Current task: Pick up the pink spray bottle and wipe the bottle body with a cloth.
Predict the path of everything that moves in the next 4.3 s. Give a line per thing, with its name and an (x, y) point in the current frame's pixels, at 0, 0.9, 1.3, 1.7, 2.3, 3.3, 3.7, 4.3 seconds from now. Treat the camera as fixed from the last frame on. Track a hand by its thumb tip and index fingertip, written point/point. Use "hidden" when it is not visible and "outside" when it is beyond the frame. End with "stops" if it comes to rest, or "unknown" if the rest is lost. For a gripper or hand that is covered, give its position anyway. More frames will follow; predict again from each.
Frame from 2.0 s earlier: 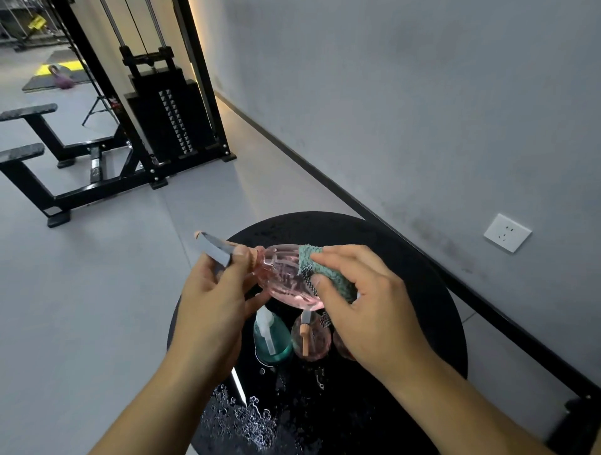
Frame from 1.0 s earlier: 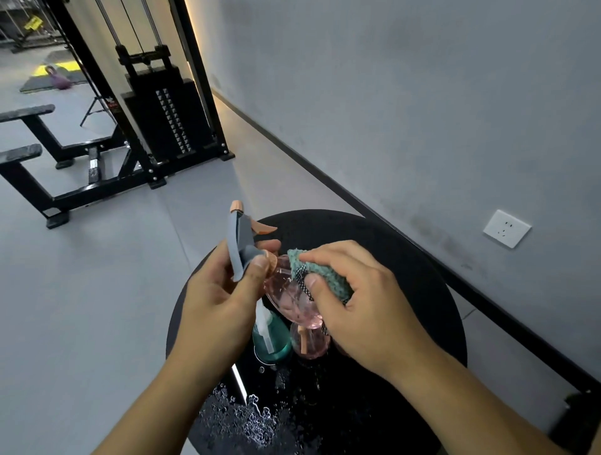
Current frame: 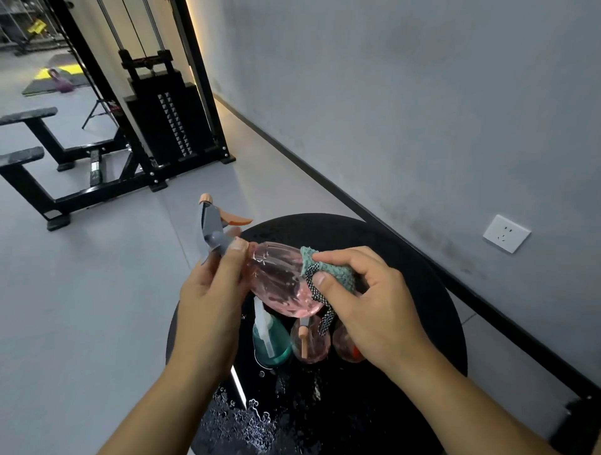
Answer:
pink ribbed spray bottle: (274, 274) (239, 277) (254, 296) (266, 296) (295, 319) (295, 334) stops
teal cleaning cloth: (326, 276) (333, 270) (337, 271) (346, 263) (361, 256) (314, 275) (310, 275) (338, 267)
left hand: (240, 243)/(258, 241) (205, 234)/(242, 250) (249, 246)/(268, 270) (276, 273)/(281, 271) (309, 326)/(302, 299) (317, 343)/(308, 304) (311, 344)/(309, 309) (308, 344)/(309, 307)
right hand: (320, 276)/(315, 260) (331, 270)/(326, 259) (333, 271)/(329, 258) (345, 264)/(340, 251) (359, 256)/(358, 239) (335, 283)/(315, 274) (328, 282)/(312, 269) (350, 271)/(339, 253)

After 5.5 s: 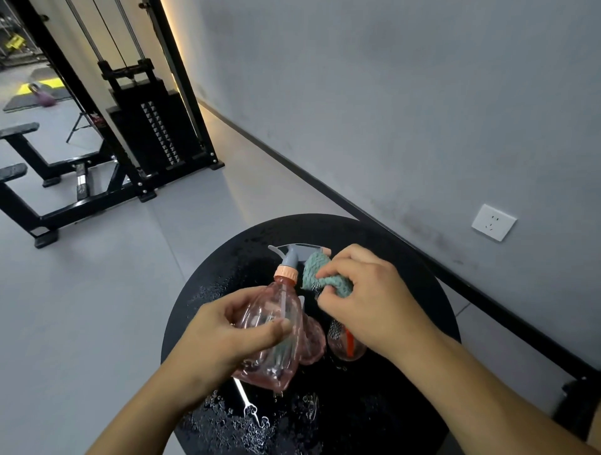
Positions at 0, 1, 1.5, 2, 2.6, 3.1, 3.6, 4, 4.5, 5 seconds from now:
pink ribbed spray bottle: (273, 325) (274, 318) (272, 317) (274, 321) (267, 308) (247, 291) (255, 309) (255, 308) (257, 308) (261, 310)
teal cleaning cloth: (323, 276) (322, 273) (321, 281) (324, 273) (322, 288) (340, 256) (326, 261) (331, 259) (329, 263) (321, 269)
left hand: (289, 334)/(283, 295) (289, 327)/(283, 292) (287, 326)/(277, 286) (290, 328)/(283, 289) (280, 323)/(276, 282) (268, 329)/(250, 266) (265, 345)/(262, 279) (263, 345)/(260, 279) (266, 347)/(266, 282) (269, 346)/(267, 282)
right hand: (326, 284)/(317, 274) (322, 280)/(313, 264) (323, 286)/(315, 275) (326, 279)/(320, 265) (323, 279)/(321, 269) (347, 252)/(346, 239) (328, 266)/(318, 251) (334, 263)/(323, 246) (332, 268)/(321, 251) (325, 277)/(313, 261)

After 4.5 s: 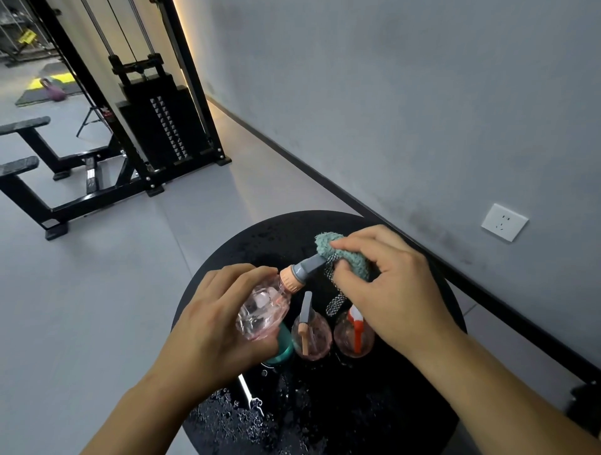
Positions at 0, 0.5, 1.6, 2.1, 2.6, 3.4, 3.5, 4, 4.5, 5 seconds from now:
pink ribbed spray bottle: (267, 301) (270, 303) (265, 298) (254, 299) (243, 285) (245, 284) (241, 280) (248, 286) (253, 291) (255, 288)
teal cleaning cloth: (340, 257) (332, 263) (350, 253) (354, 246) (357, 248) (353, 251) stops
left hand: (276, 340)/(276, 275) (278, 339)/(277, 275) (276, 337)/(276, 271) (276, 311)/(253, 268) (248, 274)/(252, 264) (242, 269)/(252, 270) (256, 268)/(251, 268) (245, 269)/(258, 273) (255, 271)/(268, 280) (267, 286)/(268, 283)
right hand: (343, 263)/(332, 245) (335, 271)/(324, 255) (352, 255)/(344, 239) (359, 244)/(357, 231) (361, 244)/(360, 230) (357, 248)/(354, 234) stops

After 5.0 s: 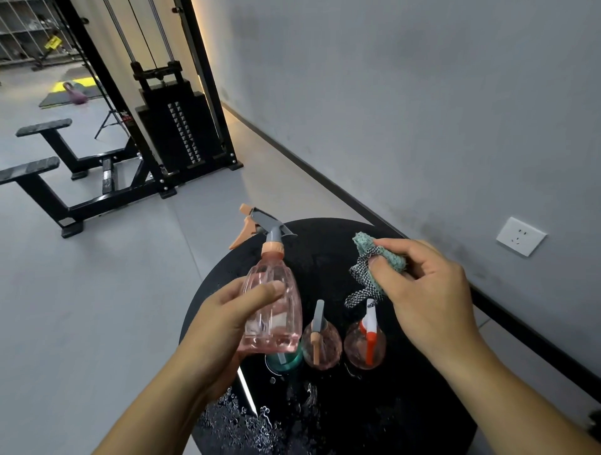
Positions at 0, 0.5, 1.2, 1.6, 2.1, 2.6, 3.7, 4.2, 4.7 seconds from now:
pink ribbed spray bottle: (271, 296) (282, 308) (304, 328) (301, 325) (298, 315) (306, 326) (318, 340) (318, 332) (319, 335)
teal cleaning cloth: (371, 263) (369, 261) (352, 272) (357, 272) (356, 281) (356, 267) (347, 273) (347, 265) (343, 266)
left hand: (284, 294)/(284, 290) (301, 325)/(289, 294) (320, 354)/(317, 300) (310, 349)/(312, 296) (310, 342)/(307, 292) (313, 354)/(314, 302) (326, 375)/(328, 321) (326, 370)/(328, 311) (330, 371)/(327, 308)
right hand: (376, 261)/(374, 246) (372, 259)/(373, 244) (357, 280)/(344, 267) (365, 279)/(351, 268) (360, 286)/(351, 278) (362, 276)/(352, 264) (351, 282)/(340, 272) (352, 277)/(341, 263) (349, 279)/(336, 264)

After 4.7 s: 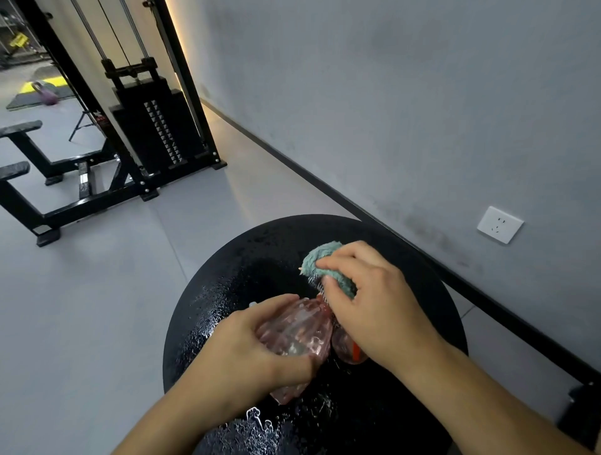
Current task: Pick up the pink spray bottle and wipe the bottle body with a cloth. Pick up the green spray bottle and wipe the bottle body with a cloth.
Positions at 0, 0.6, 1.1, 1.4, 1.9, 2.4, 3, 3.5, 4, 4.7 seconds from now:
pink ribbed spray bottle: (300, 335) (297, 330) (283, 315) (283, 315) (250, 309) (132, 370) (172, 373) (185, 367) (185, 371) (204, 404)
teal cleaning cloth: (323, 264) (327, 262) (340, 263) (344, 262) (344, 267) (330, 292) (321, 296) (316, 293) (322, 295) (354, 301)
left hand: (313, 371)/(308, 308) (306, 376)/(305, 297) (303, 350)/(293, 285) (297, 354)/(292, 292) (278, 308)/(254, 272) (213, 349)/(176, 297) (231, 362)/(193, 339) (230, 356)/(195, 341) (237, 369)/(194, 335) (218, 344)/(209, 315)
right hand: (329, 277)/(316, 262) (333, 274)/(321, 254) (346, 273)/(337, 261) (351, 265)/(340, 251) (353, 265)/(345, 252) (340, 288)/(330, 278) (328, 295)/(318, 285) (324, 293)/(316, 284) (330, 294)/(321, 286) (362, 299)/(354, 288)

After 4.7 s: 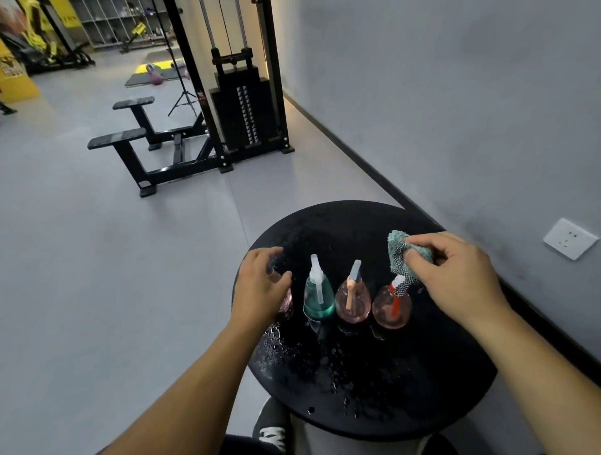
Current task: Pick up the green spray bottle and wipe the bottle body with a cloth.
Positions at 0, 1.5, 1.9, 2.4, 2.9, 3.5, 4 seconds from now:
green spray bottle: (318, 295) (318, 295) (306, 270) (330, 244) (348, 236) (364, 233) (357, 230)
teal cleaning cloth: (404, 253) (400, 248) (397, 243) (395, 239) (391, 224) (388, 229) (371, 224)
left hand: (287, 273)/(283, 250) (319, 283)/(320, 273) (295, 246)/(296, 246) (299, 221)/(304, 216) (313, 208)/(324, 208) (335, 207)/(350, 207) (335, 204)/(349, 203)
right hand: (411, 253)/(405, 242) (407, 245)/(402, 236) (404, 239)/(399, 230) (401, 236)/(396, 226) (394, 224)/(396, 212) (391, 224)/(383, 219) (375, 225)/(370, 212)

